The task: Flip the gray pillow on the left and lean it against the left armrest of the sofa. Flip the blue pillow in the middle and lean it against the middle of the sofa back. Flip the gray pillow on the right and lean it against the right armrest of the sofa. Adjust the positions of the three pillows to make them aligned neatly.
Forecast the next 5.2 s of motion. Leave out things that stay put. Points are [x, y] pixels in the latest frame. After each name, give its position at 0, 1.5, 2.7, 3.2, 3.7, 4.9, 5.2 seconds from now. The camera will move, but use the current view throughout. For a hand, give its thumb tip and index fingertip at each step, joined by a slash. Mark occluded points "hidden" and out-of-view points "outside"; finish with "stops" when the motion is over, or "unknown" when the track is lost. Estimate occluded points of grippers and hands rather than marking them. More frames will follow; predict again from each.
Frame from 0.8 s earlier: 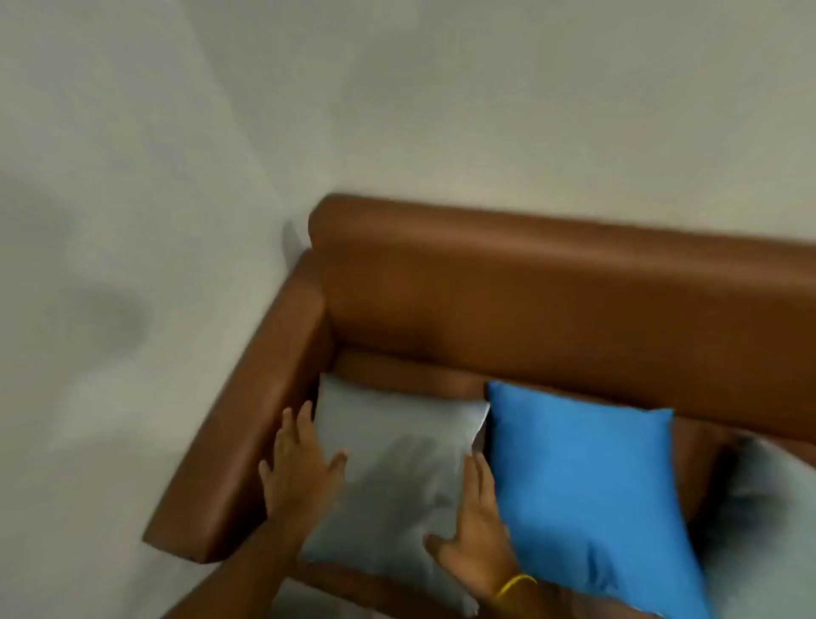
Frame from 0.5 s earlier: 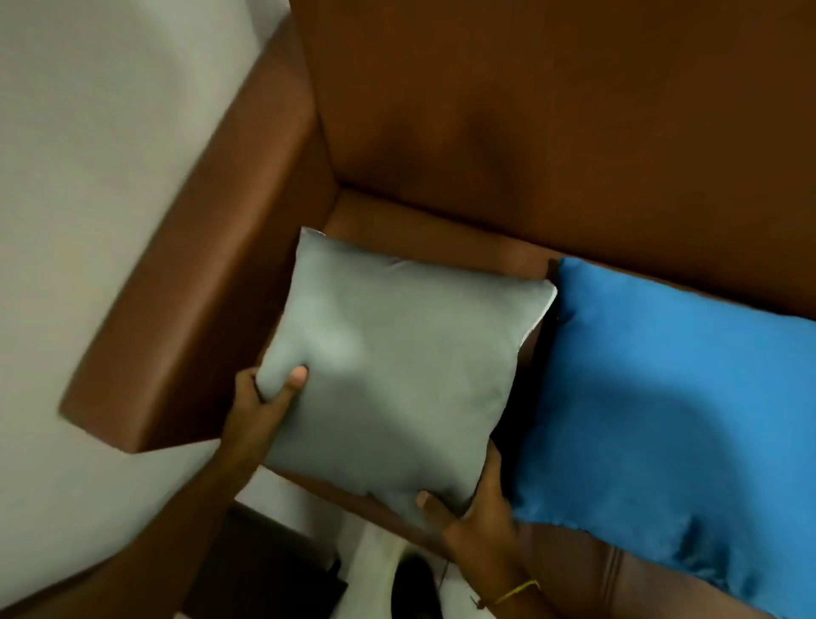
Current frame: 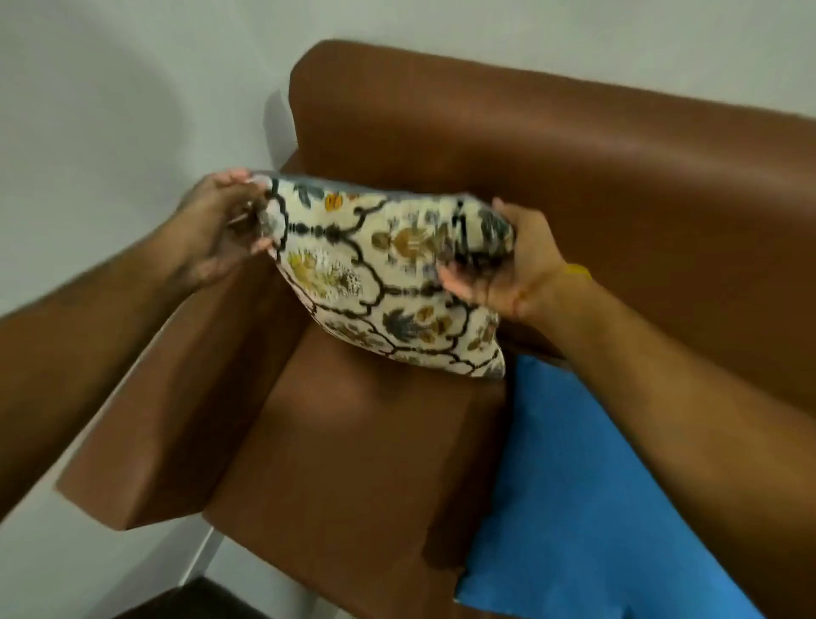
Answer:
gray-backed cream floral pillow: [383, 274] [724, 463] stops
blue pillow with fan pattern: [593, 510] [722, 363] [684, 356] stops
left hand: [267, 191]/[258, 180] [675, 279]/[667, 294] outside outside outside [655, 486]/[634, 478] [605, 430]/[601, 390]
right hand: [492, 205]/[450, 239] outside outside outside outside outside [718, 482]/[757, 428]

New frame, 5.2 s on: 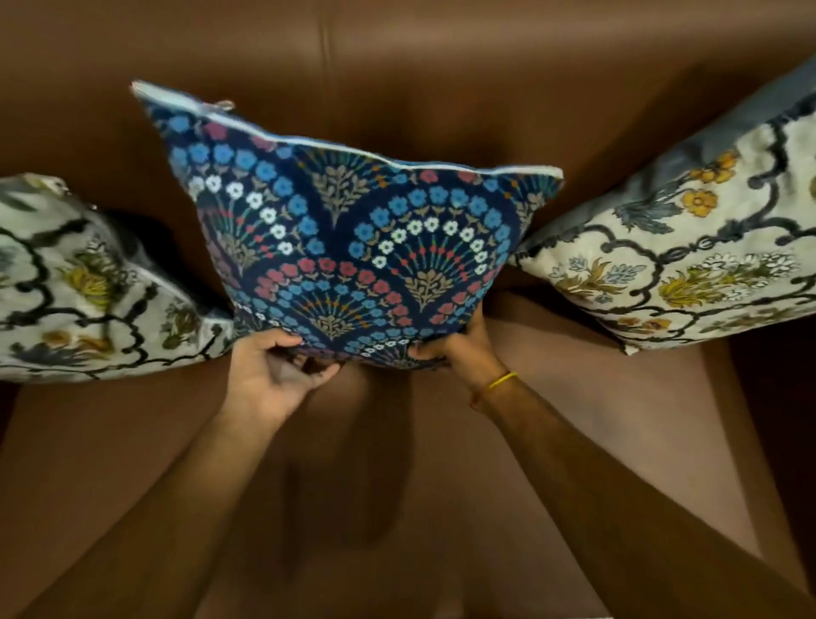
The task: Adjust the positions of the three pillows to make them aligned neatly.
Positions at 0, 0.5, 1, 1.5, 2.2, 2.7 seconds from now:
gray-backed cream floral pillow: [83, 287] [83, 287] [83, 287] outside outside outside
blue pillow with fan pattern: [351, 249] [329, 228] [318, 220] [318, 220] [318, 220] [313, 238]
left hand: [299, 351]/[293, 315] [270, 321]/[195, 284] [228, 402]/[223, 397] outside/[90, 382] outside [79, 281]/[43, 210]
right hand: [407, 353]/[440, 290] [371, 347]/[372, 314] [307, 416]/[358, 368] outside outside [281, 305]/[238, 201]

